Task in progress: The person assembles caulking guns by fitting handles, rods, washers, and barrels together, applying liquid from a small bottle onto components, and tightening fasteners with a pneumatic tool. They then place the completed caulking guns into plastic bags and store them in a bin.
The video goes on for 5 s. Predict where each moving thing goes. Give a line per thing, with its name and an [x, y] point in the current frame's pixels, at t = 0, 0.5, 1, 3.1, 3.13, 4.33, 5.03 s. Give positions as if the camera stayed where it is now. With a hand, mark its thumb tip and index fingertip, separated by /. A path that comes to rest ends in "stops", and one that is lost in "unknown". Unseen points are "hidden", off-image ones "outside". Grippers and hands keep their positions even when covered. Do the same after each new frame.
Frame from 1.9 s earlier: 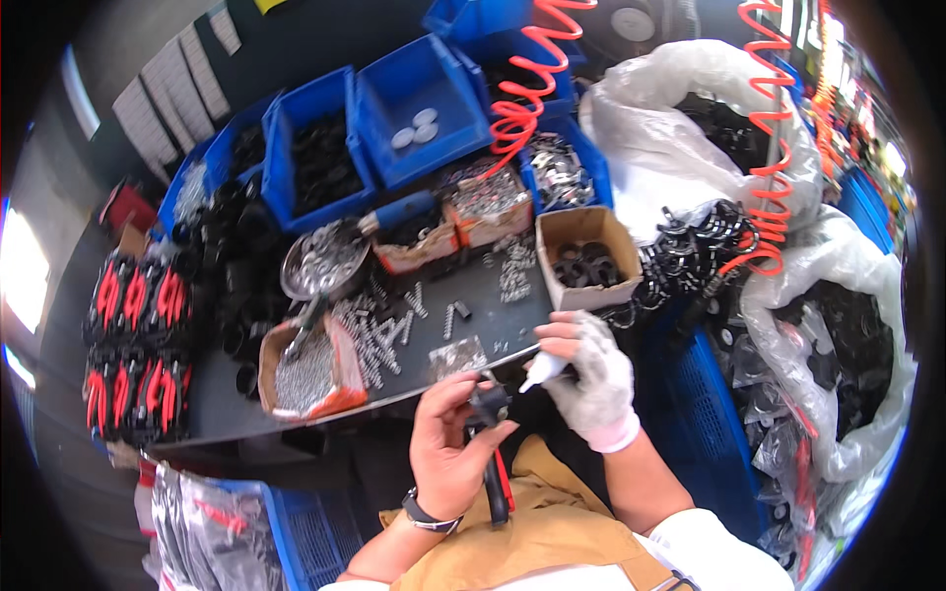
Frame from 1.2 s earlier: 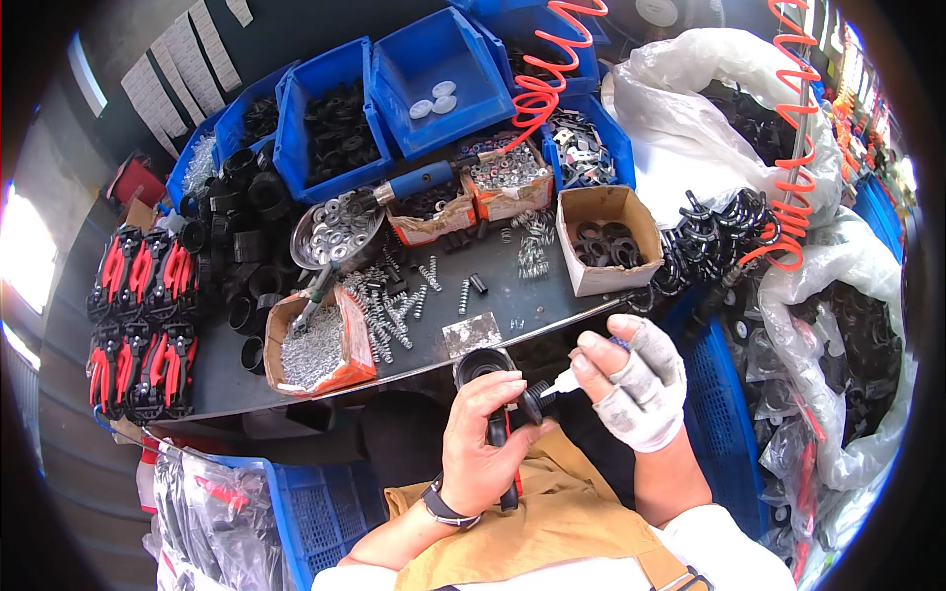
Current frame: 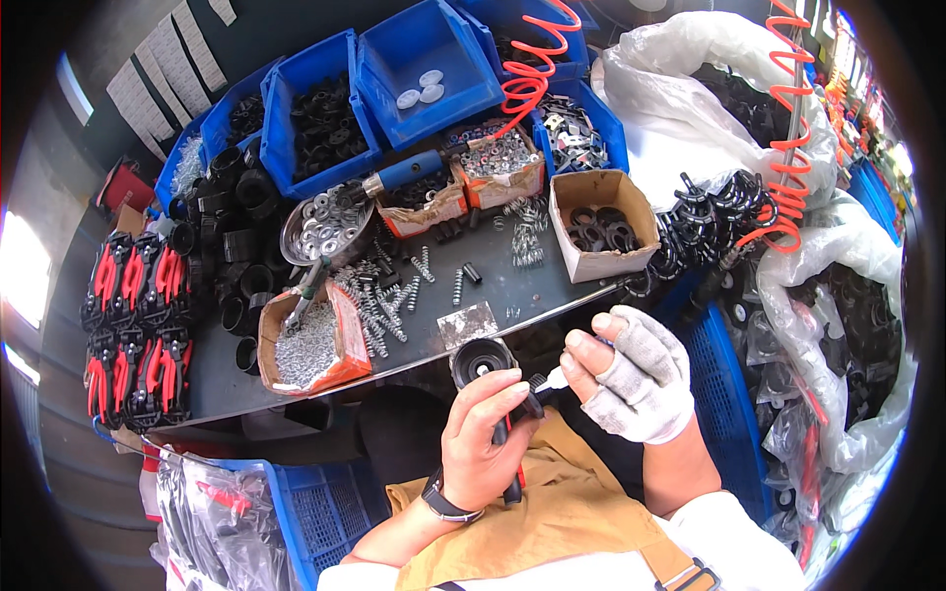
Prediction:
small white glue bottle: [563, 375] [565, 378] [553, 384] [473, 232] stops
black and red caulking gun: [501, 421] [501, 421] [501, 421] [497, 399] [495, 395] [494, 405] [487, 389]
black threaded plastic cap: [532, 394] [526, 392] [522, 392] [501, 374] [500, 371] [495, 372] [484, 371]
blue pneumatic ratchet wrench: [402, 173] [402, 173] [402, 173] [396, 188] [391, 187] [534, 372] [526, 372]
left hand: [538, 419]/[520, 392] [537, 418]/[508, 378] [532, 418]/[501, 374] [506, 364]/[506, 347] [505, 360]/[508, 348] [527, 396]/[490, 348] [539, 383]/[470, 359]
right hand: [583, 365]/[576, 364] [586, 372]/[579, 369] [574, 377]/[568, 376] [411, 184]/[401, 169] [411, 183]/[402, 169] [577, 388]/[565, 347] [576, 398]/[577, 356]

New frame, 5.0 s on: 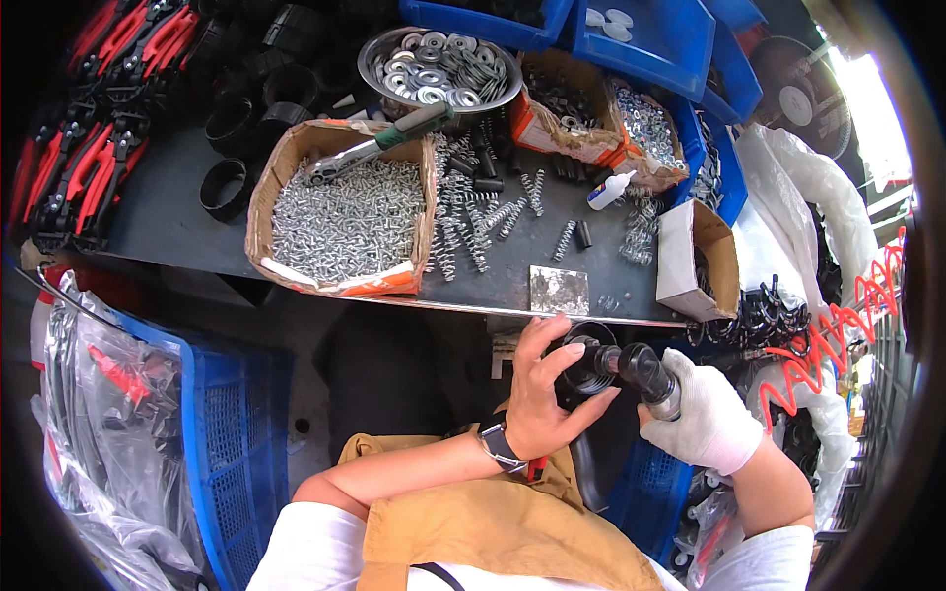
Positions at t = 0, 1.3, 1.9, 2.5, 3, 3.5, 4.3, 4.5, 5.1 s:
black and red caulking gun: [585, 387] [573, 397] [585, 380] [569, 381] [578, 375] [568, 378] [581, 379] stops
blue pneumatic ratchet wrench: [662, 396] [706, 402] [658, 385] [647, 298] [569, 94] [578, 93] stops
white plastic plunger disc: hidden hidden hidden hidden hidden hidden hidden [613, 58] outside
left hand: [604, 390]/[578, 344] [585, 401]/[580, 334] [601, 396]/[584, 334] [591, 387]/[590, 303] [599, 365]/[608, 309] [585, 358]/[588, 311] [602, 42]/[597, 22] [618, 58]/[608, 42] outside
right hand: [645, 424]/[662, 384] [681, 436]/[694, 390] [642, 410]/[650, 371] [659, 317]/[677, 258] [624, 146]/[616, 118] [464, 339]/[463, 326] [623, 159]/[621, 150] [631, 166]/[627, 157] [680, 148]/[677, 149]

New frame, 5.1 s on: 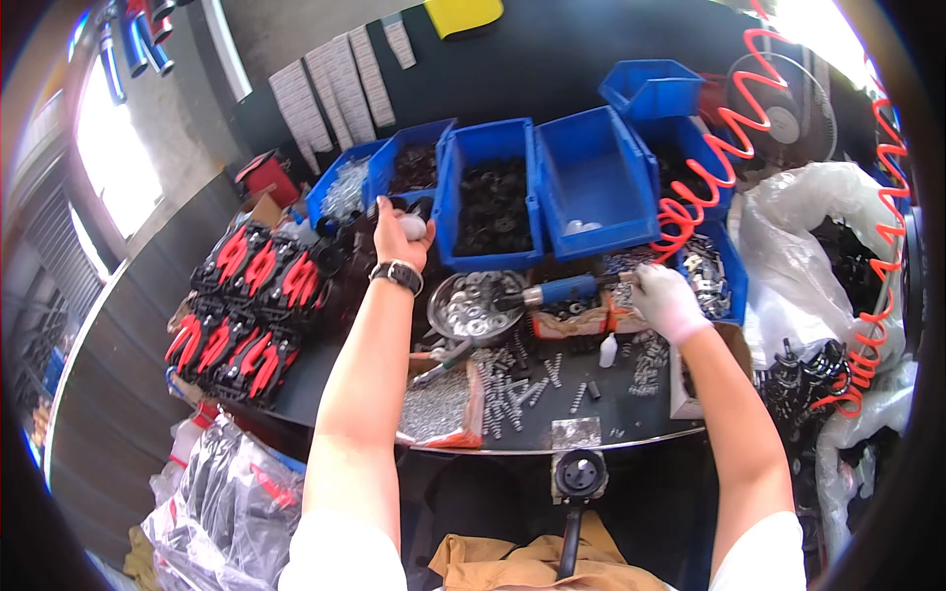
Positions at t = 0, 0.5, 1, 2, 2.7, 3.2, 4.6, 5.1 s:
white plastic plunger disc: [412, 228] [452, 348] [516, 520] hidden [501, 493] [574, 468] [573, 473] [576, 457]
metal washer: hidden [451, 296] [540, 485] [553, 453] [575, 471] hidden hidden hidden
small metal nut: [633, 278] [567, 468] [578, 468] [578, 468] hidden hidden hidden hidden
small metal nut: hidden hidden hidden hidden hidden [593, 405] [574, 471] [577, 454]
left hand: [382, 200]/[401, 208] [455, 314]/[452, 309] [529, 486]/[544, 483] [546, 467]/[551, 450] [540, 498]/[501, 462] [597, 485]/[573, 444] [577, 482]/[589, 460] [603, 490]/[591, 444]
right hand: [640, 286]/[641, 286] [588, 481]/[590, 474] [693, 459]/[625, 454] [591, 458]/[598, 464] [633, 285]/[628, 279] [597, 426]/[593, 401] [589, 484]/[565, 478] [593, 450]/[592, 425]

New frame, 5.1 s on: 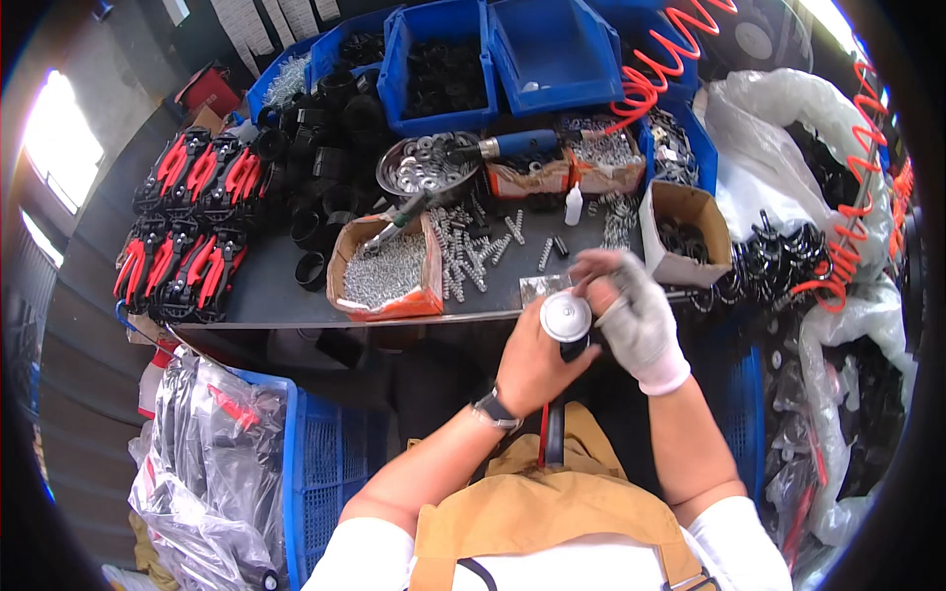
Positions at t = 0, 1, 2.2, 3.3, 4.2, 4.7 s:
black and red caulking gun: [569, 350] [604, 257] [603, 259] [586, 322] [637, 402] [606, 383]
white plastic plunger disc: [565, 316] outside [340, 66] [341, 85] [679, 79] [601, 89]
black plastic housing cover: hidden hidden [788, 115] hidden [720, 332] [717, 306]
left hand: [596, 358]/[581, 301] [611, 324]/[576, 301] [641, 348]/[637, 341] [586, 344]/[594, 322] [598, 346]/[658, 377] [595, 428]/[615, 382]
right hand: [590, 292]/[586, 267] [676, 382]/[652, 378] [801, 134]/[806, 111] [798, 403]/[816, 385] [710, 339]/[728, 317] [725, 324]/[744, 312]

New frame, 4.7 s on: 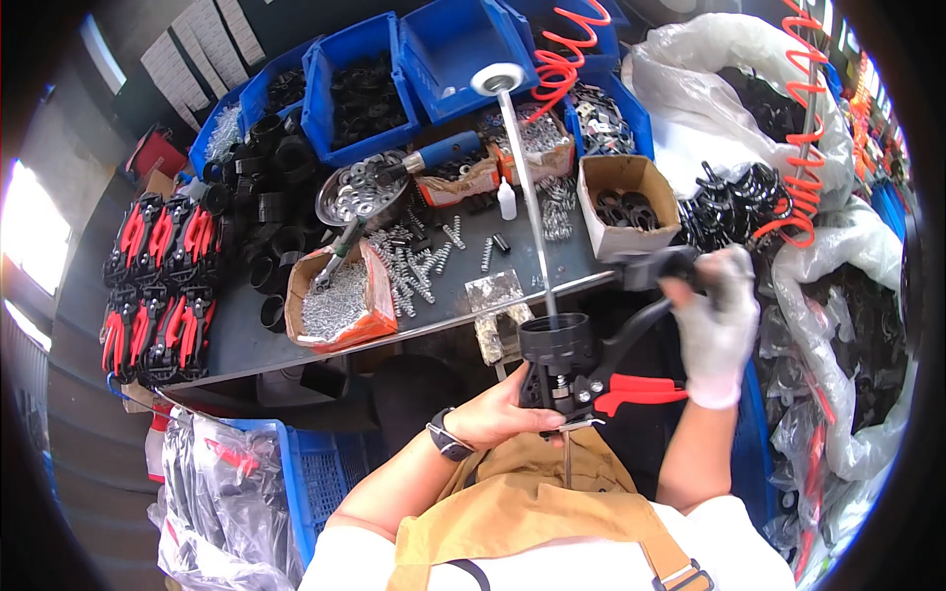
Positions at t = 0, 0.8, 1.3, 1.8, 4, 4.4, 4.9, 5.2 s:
black and red caulking gun: [562, 369] [501, 330] [475, 330] [487, 315] stops
white plastic plunger disc: [497, 78] [175, 302] [248, 145] [412, 134] stops
black plastic housing cover: [658, 269] [523, 348] [491, 351] [483, 327] stops
black pneumatic screwdriver: hidden hidden hidden [708, 300] [553, 482] [479, 335] [414, 256] [458, 286]
bunch of small screws: hidden hidden hidden [377, 289] [514, 407] [421, 383] [427, 363] [432, 350]
left hand: [559, 417]/[573, 366] [503, 398]/[534, 324] [483, 341]/[483, 314] [399, 307]/[395, 312] [497, 391]/[520, 409] [383, 362]/[398, 365] [511, 333]/[507, 340] [417, 338]/[430, 320]
right hand: [673, 286]/[692, 269] [519, 396]/[559, 311] [545, 394]/[553, 336] [697, 346]/[708, 332] [559, 497]/[673, 360] [544, 330]/[626, 179] [449, 278]/[475, 200] [525, 284]/[605, 162]

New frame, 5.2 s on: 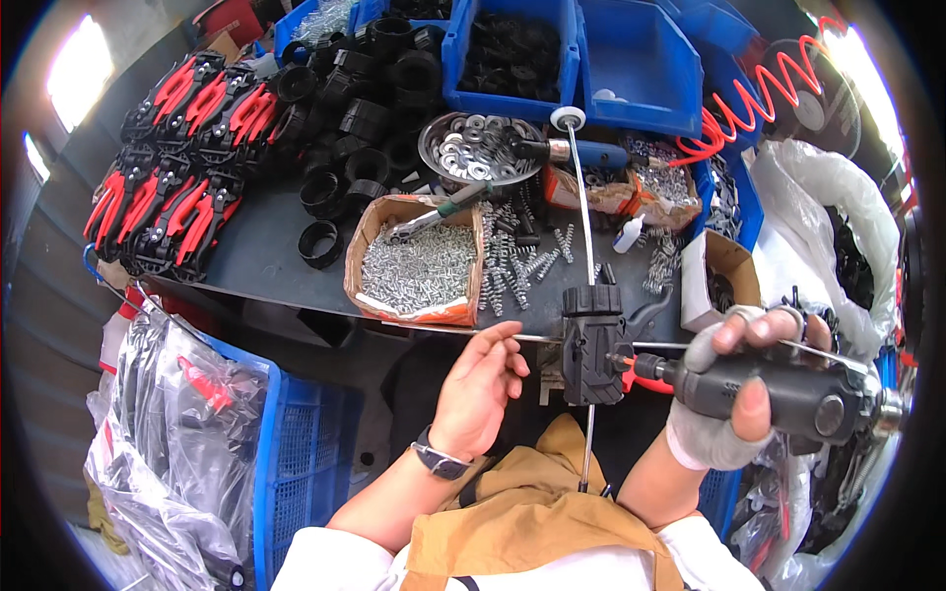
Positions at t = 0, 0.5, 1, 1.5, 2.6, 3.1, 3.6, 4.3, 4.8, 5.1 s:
black and red caulking gun: [596, 349] [596, 349] [596, 349] [596, 349] [596, 349] [596, 349] [585, 341] [555, 336] [561, 323] [556, 312]
white plastic plunger disc: [568, 118] [568, 118] [568, 118] [568, 118] [568, 118] [568, 118] [568, 118] [568, 118] [587, 124] [568, 119]
black plastic housing cover: [593, 361] [593, 361] [593, 361] [593, 361] [593, 361] [593, 361] [583, 353] [547, 346] [552, 333] [544, 320]
black pneumatic screwdriver: [769, 396] [774, 501] [782, 517] [812, 442] [796, 468] [791, 503] [751, 421] [748, 418] [753, 385] hidden
bunch of small screws: [507, 359] [586, 439] [586, 456] [467, 392] [597, 431] [603, 447] hidden hidden hidden hidden
left hand: [498, 341]/[514, 326] [569, 420]/[575, 429] [576, 433]/[590, 447] [459, 359]/[471, 354] [578, 409]/[590, 426] [576, 411]/[591, 425] [578, 346]/[559, 375] [413, 255]/[410, 237] [530, 337]/[515, 291] [564, 319]/[557, 279]
right hand: [763, 392]/[816, 304] [726, 540]/[822, 422] [705, 544]/[804, 448] [770, 460]/[832, 357] [740, 537]/[843, 406] [745, 536]/[829, 432] [679, 429]/[738, 348] [713, 412]/[733, 400] [725, 389]/[758, 387] outside

